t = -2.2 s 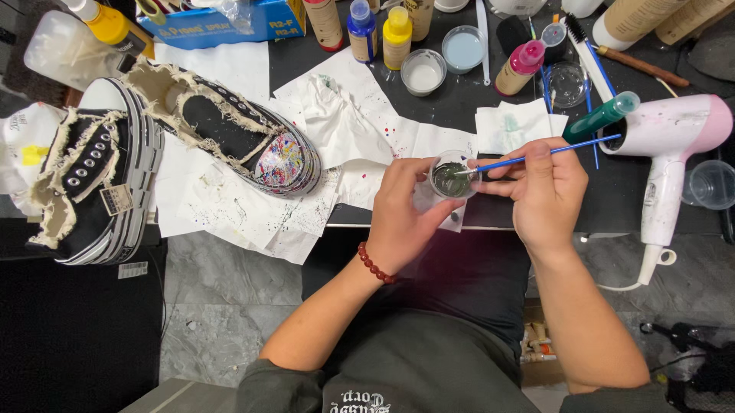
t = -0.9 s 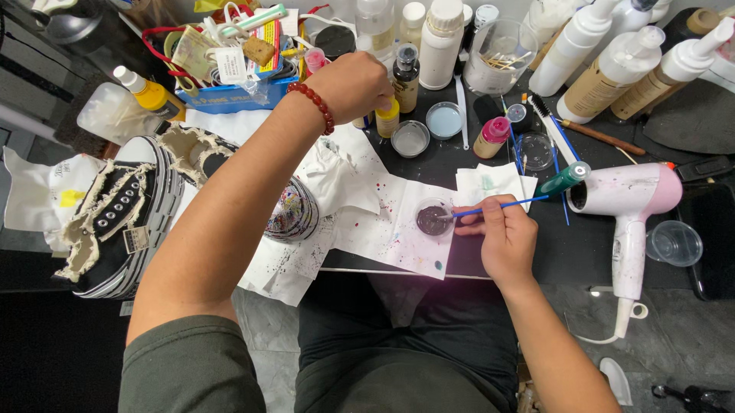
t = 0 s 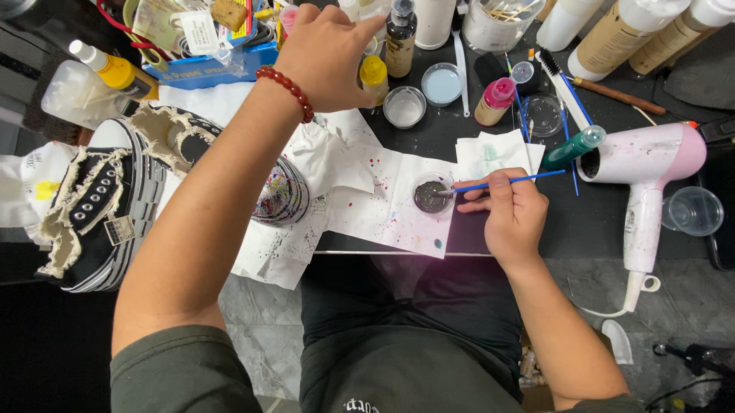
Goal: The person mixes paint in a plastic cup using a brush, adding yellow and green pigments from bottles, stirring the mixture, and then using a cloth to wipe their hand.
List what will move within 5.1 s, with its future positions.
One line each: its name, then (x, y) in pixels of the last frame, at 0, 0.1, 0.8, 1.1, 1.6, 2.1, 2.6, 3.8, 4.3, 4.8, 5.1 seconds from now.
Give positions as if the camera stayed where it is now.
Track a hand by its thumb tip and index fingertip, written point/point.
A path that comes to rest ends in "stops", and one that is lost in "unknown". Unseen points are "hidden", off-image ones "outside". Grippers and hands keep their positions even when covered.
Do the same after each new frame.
blue-handled paintbrush: (503, 181) (504, 182) (504, 182) (511, 183) (515, 185) (512, 184) (510, 187) (512, 188) (509, 190) (495, 194) (487, 208)
small yellow paint bottle with flip cap: (373, 80) (375, 77) (362, 80) (391, 160) (404, 159) (441, 170) (433, 165) (434, 170) (425, 172) stops
left hand: (366, 92)/(377, 13) (374, 91)/(380, 3) (365, 94)/(360, 7) (398, 171)/(381, 95) (398, 157)/(409, 138) (421, 166)/(437, 153) (422, 169)/(436, 158) (421, 170)/(436, 155) (410, 176)/(439, 155) (405, 182)/(440, 161) (404, 186)/(438, 160)
right hand: (497, 173)/(483, 181) (498, 173)/(485, 182) (500, 173)/(486, 182) (506, 174)/(490, 182) (513, 175)/(497, 182) (505, 174)/(492, 181) (504, 177)/(490, 184) (505, 179)/(492, 185) (504, 180)/(488, 184) (478, 180)/(478, 184) (463, 196)/(470, 196)

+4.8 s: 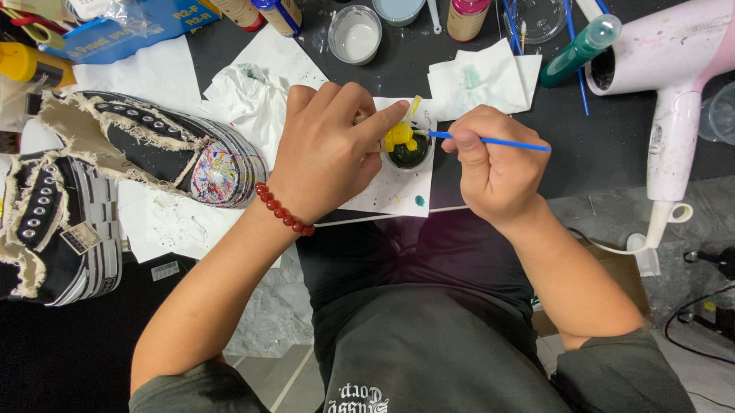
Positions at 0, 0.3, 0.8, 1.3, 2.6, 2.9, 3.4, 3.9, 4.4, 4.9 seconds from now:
clear plastic cup of dark green paint: (409, 150) (409, 150) (409, 150) (409, 150) (409, 150) (409, 150) (409, 150) (409, 150) (408, 198) (405, 247)
blue-handled paintbrush: (482, 140) (470, 165) (492, 138) (497, 130) (503, 127) (504, 125) (504, 128) (511, 123) (497, 217) (479, 288)
small yellow paint bottle with flip cap: (385, 133) (383, 130) (355, 136) (319, 175) (181, 118) (221, 7) outside (268, 10) stops
left hand: (369, 139)/(406, 106) (369, 143)/(403, 104) (384, 142)/(362, 80) (374, 148)/(309, 111) (239, 79)/(168, 47) outside outside (415, 191)/(384, 106) (413, 221)/(384, 156) (407, 264)/(368, 214)
right hand: (456, 125)/(459, 129) (436, 154)/(447, 150) (476, 125)/(472, 130) (488, 118)/(478, 128) (496, 116)/(485, 124) (495, 114)/(482, 125) (496, 116)/(483, 126) (500, 113)/(486, 122) (477, 205)/(471, 197) (446, 279)/(450, 260)

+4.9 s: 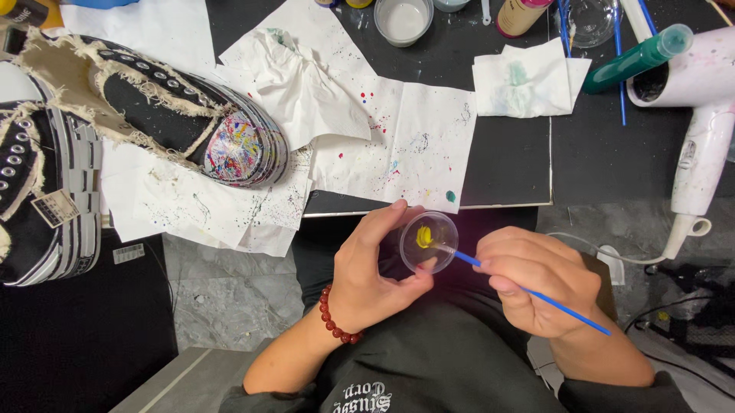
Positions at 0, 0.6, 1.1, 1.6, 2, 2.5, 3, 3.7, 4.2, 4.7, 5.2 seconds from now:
clear plastic cup of dark green paint: (428, 241) (425, 259) (423, 260) (419, 260) stops
blue-handled paintbrush: (519, 287) (489, 320) (496, 293) (483, 299) (479, 296) (492, 299) (476, 295) (497, 307) (493, 312) stops
left hand: (426, 259)/(401, 202) (424, 274)/(394, 225) (422, 277)/(394, 229) (418, 278)/(387, 227) (416, 279)/(386, 226) (417, 276)/(386, 227) (417, 276)/(385, 228) (417, 281)/(391, 234) (412, 285)/(393, 241) stops
right hand: (484, 275)/(486, 256) (459, 302)/(470, 283) (459, 280)/(463, 269) (453, 285)/(460, 269) (451, 287)/(458, 270) (447, 287)/(456, 273) (449, 285)/(460, 273) (463, 295)/(463, 281) (460, 296)/(462, 275) (456, 304)/(461, 285) (457, 300)/(459, 282)

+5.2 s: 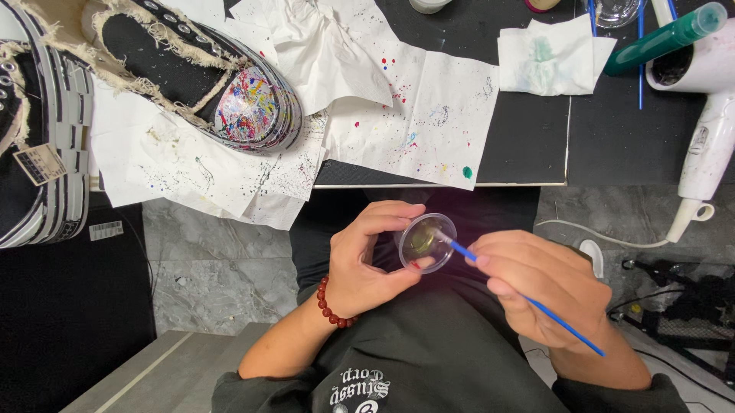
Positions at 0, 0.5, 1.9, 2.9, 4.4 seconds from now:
blue-handled paintbrush: (519, 293) (501, 283) (501, 251) (528, 308) (528, 280)
left hand: (425, 262)/(408, 221) (426, 260)/(408, 221) (421, 271)/(409, 220) (424, 266)/(417, 224) (423, 259)/(422, 216)
right hand: (478, 279)/(481, 261) (473, 262)/(480, 253) (462, 249)/(471, 244) (484, 305)/(491, 271) (488, 275)/(494, 253)

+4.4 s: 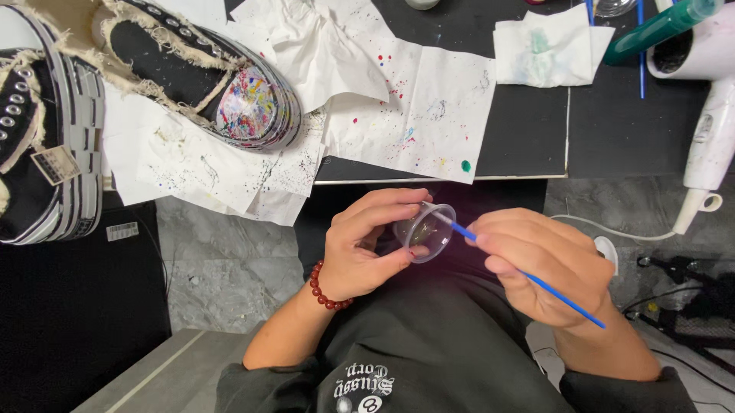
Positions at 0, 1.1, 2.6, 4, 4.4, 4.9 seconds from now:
clear plastic cup of dark green paint: (427, 232) (423, 234) (474, 104) stops
blue-handled paintbrush: (517, 268) (498, 283) (542, 71) stops
green paint bottle with flip cap: (660, 30) (660, 30) (660, 30) (497, 230) (459, 217) (423, 90)
left hand: (420, 254)/(416, 211) (417, 253)/(410, 212) (468, 199)/(458, 152) (496, 256)/(490, 230) (456, 239)/(461, 200) (422, 93)/(448, 61)
right hand: (478, 265)/(484, 244) (474, 277)/(475, 250) (554, 108)/(540, 82) (553, 234)/(493, 226) (614, 175)/(517, 160) (647, 145)/(593, 112)

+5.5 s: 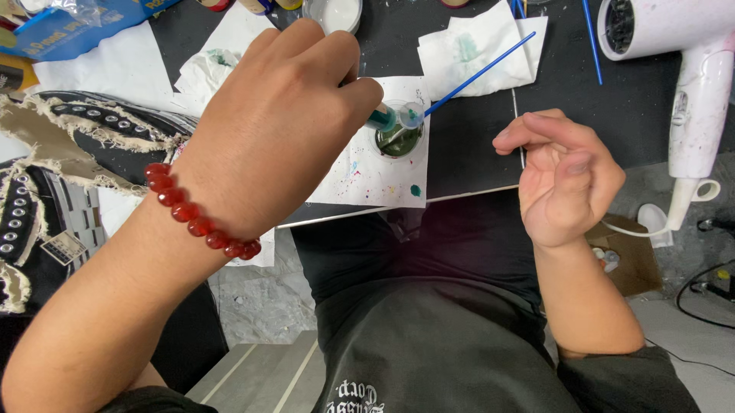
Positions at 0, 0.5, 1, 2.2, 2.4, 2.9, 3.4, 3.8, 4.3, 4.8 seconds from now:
green paint bottle with flip cap: (373, 115) (386, 113) (385, 114) (378, 116) (375, 115) (374, 116) (375, 122) (360, 123) (349, 131) (381, 192)
left hand: (342, 103)/(362, 92) (346, 105)/(358, 97) (346, 107)/(360, 98) (340, 103)/(353, 106) (341, 107)/(348, 110) (342, 117)/(361, 113) (333, 115)/(356, 114) (338, 127)/(362, 108) (349, 153)/(348, 111) (377, 223)/(385, 176)
right hand: (585, 157)/(533, 124) (580, 157)/(531, 127) (579, 159)/(530, 129) (580, 159)/(529, 132) (580, 159)/(530, 130) (571, 163)/(525, 130) (572, 166)/(527, 132) (561, 159)/(521, 135) (499, 159)/(499, 134) (392, 230)/(399, 156)

